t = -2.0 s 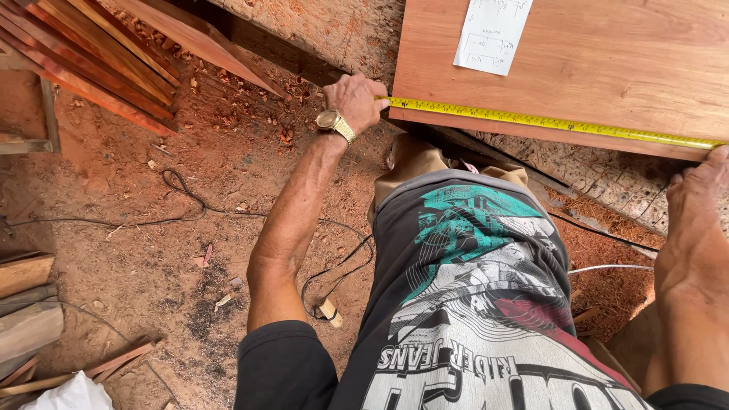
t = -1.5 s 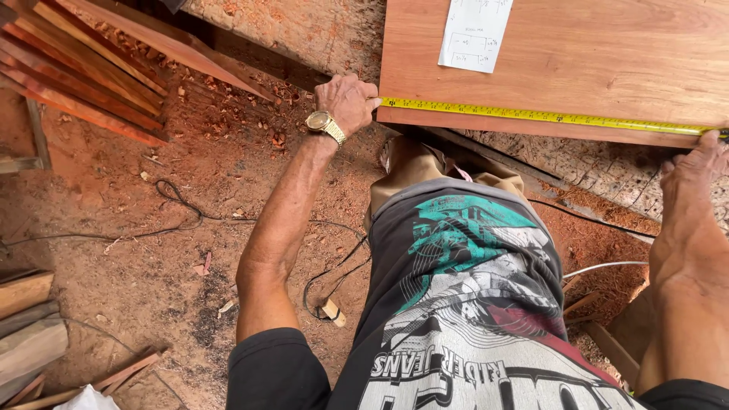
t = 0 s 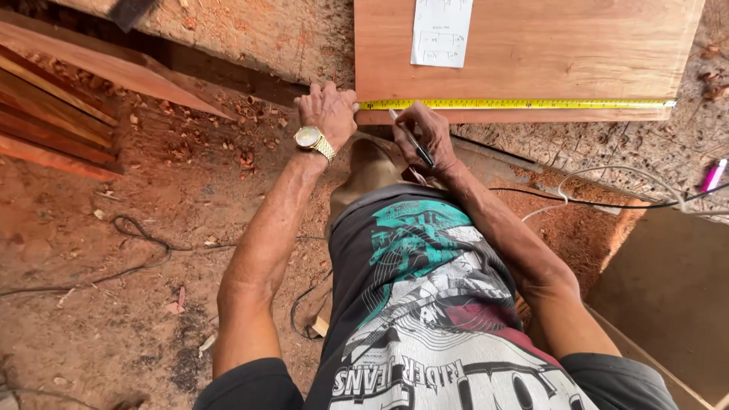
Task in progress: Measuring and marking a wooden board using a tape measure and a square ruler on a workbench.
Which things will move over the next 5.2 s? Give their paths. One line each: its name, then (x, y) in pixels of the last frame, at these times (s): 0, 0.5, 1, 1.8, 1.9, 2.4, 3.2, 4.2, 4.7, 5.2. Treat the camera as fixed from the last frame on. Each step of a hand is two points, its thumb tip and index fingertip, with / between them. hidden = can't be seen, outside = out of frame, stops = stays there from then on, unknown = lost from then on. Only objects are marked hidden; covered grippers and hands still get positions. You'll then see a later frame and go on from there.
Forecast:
orange tape measure with yellow blade: (507, 104) (507, 105) (506, 106) (507, 105) (506, 106) (507, 106) (523, 103) outside outside outside
pen with black cap: (411, 138) (416, 135) (413, 136) (413, 134) (413, 133) (416, 130) (622, 107) outside outside outside
left hand: (356, 110)/(347, 108) (356, 109)/(348, 107) (357, 108)/(347, 106) (356, 107)/(347, 106) (356, 107)/(347, 106) (357, 107)/(349, 107) (347, 104)/(342, 104) outside outside outside
right hand: (395, 125)/(402, 120) (400, 125)/(402, 118) (397, 126)/(402, 120) (396, 123)/(403, 119) (398, 123)/(403, 121) (399, 120)/(404, 117) (606, 90)/(607, 92) outside outside unknown

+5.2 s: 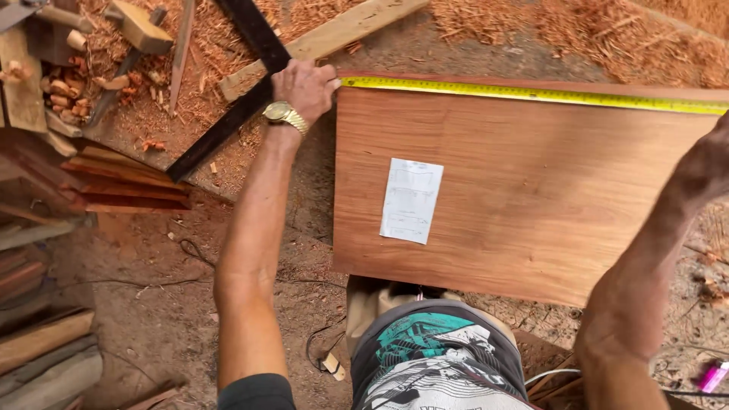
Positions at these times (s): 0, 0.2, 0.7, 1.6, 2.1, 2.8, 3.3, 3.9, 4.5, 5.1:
orange tape measure with yellow blade: (524, 93) (506, 83) (460, 73) (454, 68) (458, 69) (461, 73) (448, 93) (242, 269) (162, 206) (137, 255)
pen with black cap: (598, 142) (533, 137) (383, 112) (390, 110) (394, 107) (400, 101) (452, 157) (437, 233) (482, 256) (429, 269)
white paper with sketches: (411, 200) (411, 200) (411, 200) (411, 200) (411, 200) (411, 200) (411, 200) (419, 267) (422, 285) (432, 391)
black metal square ruler: (271, 75) (271, 75) (271, 75) (271, 75) (271, 75) (271, 75) (271, 75) (271, 75) (312, 108) (280, 127)
left hand: (338, 82)/(322, 86) (341, 78)/(327, 78) (339, 82)/(320, 84) (341, 80)/(330, 78) (340, 80)/(329, 77) (344, 83)/(333, 79) (346, 121)/(338, 123) (250, 250)/(246, 254) (230, 182)/(212, 171) (242, 239)/(234, 244)

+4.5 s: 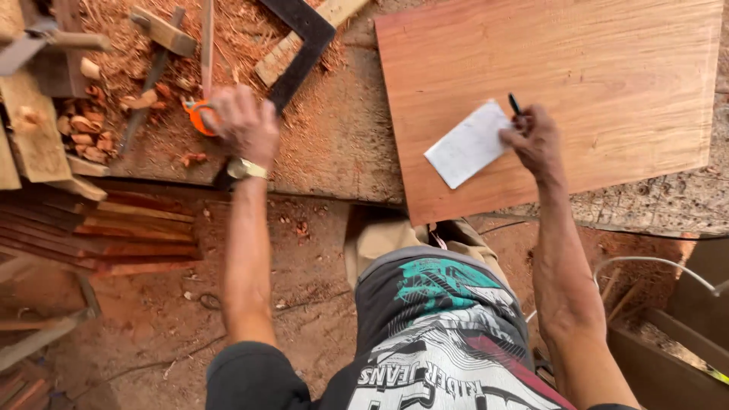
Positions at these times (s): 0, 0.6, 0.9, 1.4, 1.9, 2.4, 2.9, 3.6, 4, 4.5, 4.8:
pen with black cap: (516, 108) (474, 115) (423, 180) (502, 166) (457, 206) (496, 220) (495, 212) (529, 175) (557, 171) (566, 174) (563, 183)
white paper with sketches: (469, 143) (525, 169) (525, 169) (500, 153) (483, 93) stops
black metal square ruler: (316, 40) (295, 40) (242, 149) (300, 224) (320, 226) (381, 205) (395, 192) (410, 186) (412, 191) (419, 194) (418, 197)
left hand: (259, 99)/(242, 85) (290, 120)/(283, 128) (313, 176)/(342, 185) (329, 212)/(357, 211) (333, 238)/(378, 221) (380, 217)/(420, 211) (410, 204)/(419, 220) (425, 202)/(417, 194) (425, 204)/(416, 197) (420, 204)/(418, 201) (417, 213)/(412, 196)
right hand: (503, 129)/(521, 117) (480, 126)/(484, 106) (414, 233)/(406, 179) (495, 191)/(495, 148) (461, 214)/(457, 180) (487, 228)/(500, 211) (488, 217)/(501, 202) (519, 208)/(526, 176) (559, 195)/(566, 175) (562, 191)/(576, 173) (568, 192)/(570, 173)

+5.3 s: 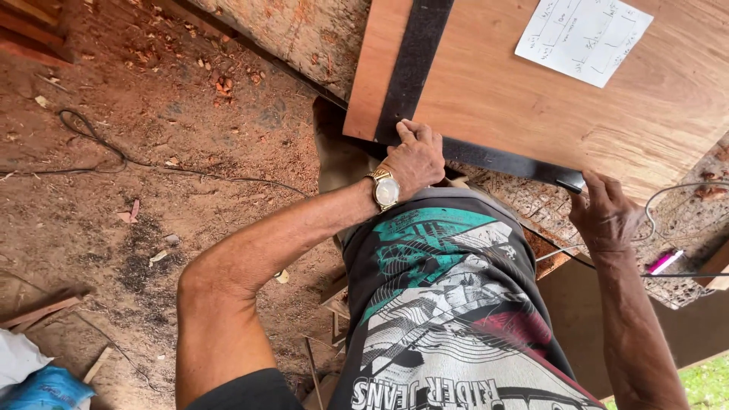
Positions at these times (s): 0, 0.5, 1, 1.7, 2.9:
left hand: (397, 153)/(418, 138) (416, 161)/(420, 143) (425, 167)/(424, 133) (420, 161)/(424, 137) (419, 167)/(427, 143)
right hand: (571, 191)/(588, 175) (575, 193)/(586, 176) (577, 195)/(580, 181) (575, 195)/(580, 183) (557, 199)/(582, 170)

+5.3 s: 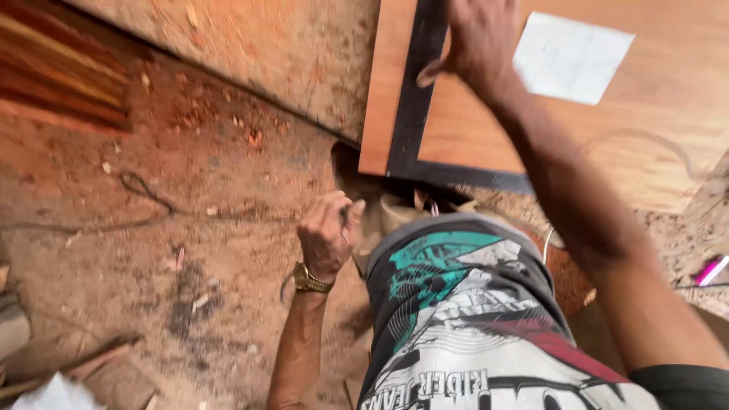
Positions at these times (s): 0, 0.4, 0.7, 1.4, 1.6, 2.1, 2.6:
pen with black cap: (344, 214) (294, 3) (280, 53) stops
white paper with sketches: (572, 58) (572, 58) (572, 58) (572, 58) (572, 58) (611, 115) outside
black metal square ruler: (404, 159) (403, 154) (402, 169) (272, 50) (191, 51) (222, 2) (222, 2)
wide reddish wooden board: (552, 68) (552, 68) (552, 68) (552, 68) (552, 68) (609, 66) (646, 79)
left hand: (358, 196)/(345, 192) (303, 17)/(284, 5) (379, 136)/(356, 129) (296, 141)/(320, 153) (249, 123)/(260, 139) (423, 136)/(378, 129) (474, 171)/(440, 162)
right hand: (414, 97)/(434, 15) (433, 187)/(445, 152) (441, 195)/(450, 168) (273, 71)/(274, 44) (448, 85)/(470, 47) (627, 118)/(662, 105) outside

